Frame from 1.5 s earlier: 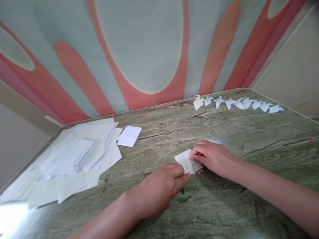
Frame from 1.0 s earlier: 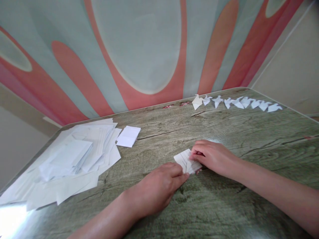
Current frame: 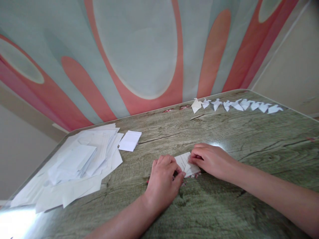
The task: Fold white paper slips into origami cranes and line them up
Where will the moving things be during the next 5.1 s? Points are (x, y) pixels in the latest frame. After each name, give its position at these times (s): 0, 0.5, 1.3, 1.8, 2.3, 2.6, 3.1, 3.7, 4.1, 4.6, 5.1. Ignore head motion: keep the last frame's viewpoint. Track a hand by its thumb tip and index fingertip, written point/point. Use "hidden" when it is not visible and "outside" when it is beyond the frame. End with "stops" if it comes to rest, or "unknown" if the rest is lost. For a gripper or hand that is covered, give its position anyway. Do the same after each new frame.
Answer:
left hand: (184, 174)/(181, 176) (184, 173)/(181, 178) (182, 173)/(181, 178) (183, 172)/(181, 179) (186, 173)/(192, 170) (185, 175)/(195, 171) (185, 176)/(193, 175) (182, 172)/(194, 170) (184, 174)/(194, 171) (184, 180)/(195, 173) (181, 182)/(194, 173)
right hand: (191, 159)/(195, 163) (190, 158)/(196, 163) (191, 159)/(195, 164) (191, 158)/(196, 163) (192, 157)/(197, 163) (191, 157)/(196, 163) (191, 158)/(196, 162) (192, 158)/(196, 163) (191, 157)/(195, 162) (193, 157)/(194, 161) (202, 173)/(196, 172)

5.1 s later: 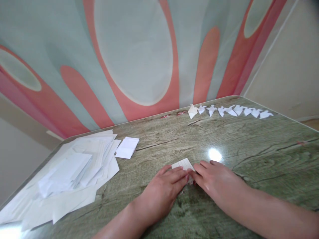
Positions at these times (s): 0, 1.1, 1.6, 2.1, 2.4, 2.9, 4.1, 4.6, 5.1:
white folded paper slip: (183, 171) (187, 173) (185, 174) (180, 155) (186, 162) (180, 169) stops
left hand: (180, 191)/(193, 181) (182, 181)/(192, 172) (182, 177)/(190, 164) (181, 153)/(179, 155) (181, 163)/(185, 163) (175, 181)/(177, 184) (178, 181)/(177, 185) (179, 177)/(177, 184) (177, 175)/(175, 182)
right hand: (201, 180)/(195, 180) (204, 168)/(196, 174) (199, 152)/(189, 154) (190, 155)/(186, 147) (192, 160)/(194, 165) (189, 176)/(187, 177) (189, 174)/(192, 179) (188, 172)/(192, 177) (188, 170)/(192, 174)

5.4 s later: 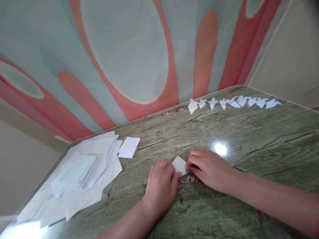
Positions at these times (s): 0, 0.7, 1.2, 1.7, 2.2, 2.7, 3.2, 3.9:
white folded paper slip: (179, 166) (180, 167) (177, 168) (181, 169) (181, 168) (184, 169) stops
left hand: (178, 173)/(175, 179) (176, 175)/(178, 171) (178, 192)/(183, 177) (173, 191)/(180, 182) (174, 182)/(183, 171) (176, 187)/(186, 177) (176, 193)/(188, 183) (175, 194)/(188, 190)
right hand: (188, 167)/(193, 170) (190, 167)/(194, 168) (189, 180)/(189, 180) (197, 157)/(191, 161) (191, 163)/(189, 164) (191, 164)/(189, 170) (192, 168)/(189, 172) (186, 164)/(191, 167)

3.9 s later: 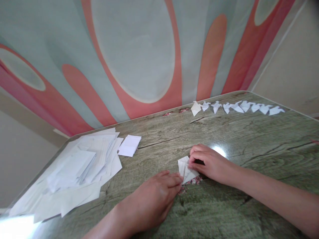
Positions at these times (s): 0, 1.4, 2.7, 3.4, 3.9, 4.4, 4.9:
left hand: (177, 195)/(190, 191) (184, 182)/(192, 179) (187, 182)/(194, 179) (186, 188)/(193, 181) (182, 192)/(194, 180) (180, 199)/(195, 194) (193, 178)/(201, 162)
right hand: (188, 166)/(193, 168) (189, 163)/(193, 166) (190, 161)/(193, 166) (192, 160)/(194, 165) (197, 179)/(196, 177) (204, 167)/(200, 170) (204, 148)/(197, 151)

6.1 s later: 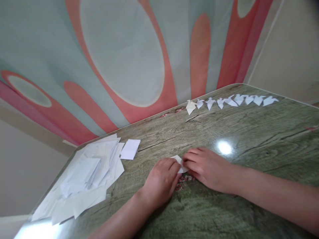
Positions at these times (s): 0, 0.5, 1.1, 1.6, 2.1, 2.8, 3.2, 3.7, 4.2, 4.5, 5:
left hand: (179, 175)/(182, 174) (178, 174)/(181, 173) (177, 172)/(178, 174) (176, 168)/(174, 170) (175, 165)/(173, 170) (176, 165)/(172, 170) (176, 166)/(172, 170) (179, 176)/(188, 167) (182, 196)/(184, 169) (180, 198)/(180, 170) (174, 197)/(177, 171)
right hand: (189, 172)/(189, 172) (188, 172)/(187, 174) (188, 169)/(190, 173) (187, 165)/(190, 169) (188, 164)/(191, 169) (188, 164)/(192, 168) (189, 165)/(193, 168) (190, 168)/(188, 171) (192, 175)/(194, 180) (193, 174)/(196, 179) (189, 179)/(178, 169)

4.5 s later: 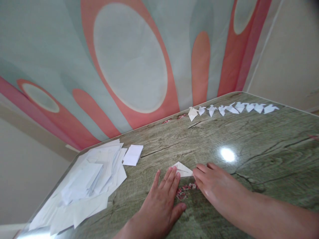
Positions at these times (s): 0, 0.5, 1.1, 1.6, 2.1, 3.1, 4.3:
left hand: (184, 207)/(184, 177) (178, 206)/(181, 178) (190, 206)/(188, 173) (195, 212)/(186, 173) (187, 212)/(181, 176) (175, 188)/(180, 175) (174, 167)/(172, 167)
right hand: (197, 182)/(200, 187) (193, 187)/(182, 176) (199, 186)/(191, 179) (190, 199)/(181, 172) (200, 191)/(194, 187) (194, 163)/(187, 165) (190, 171)/(188, 170)

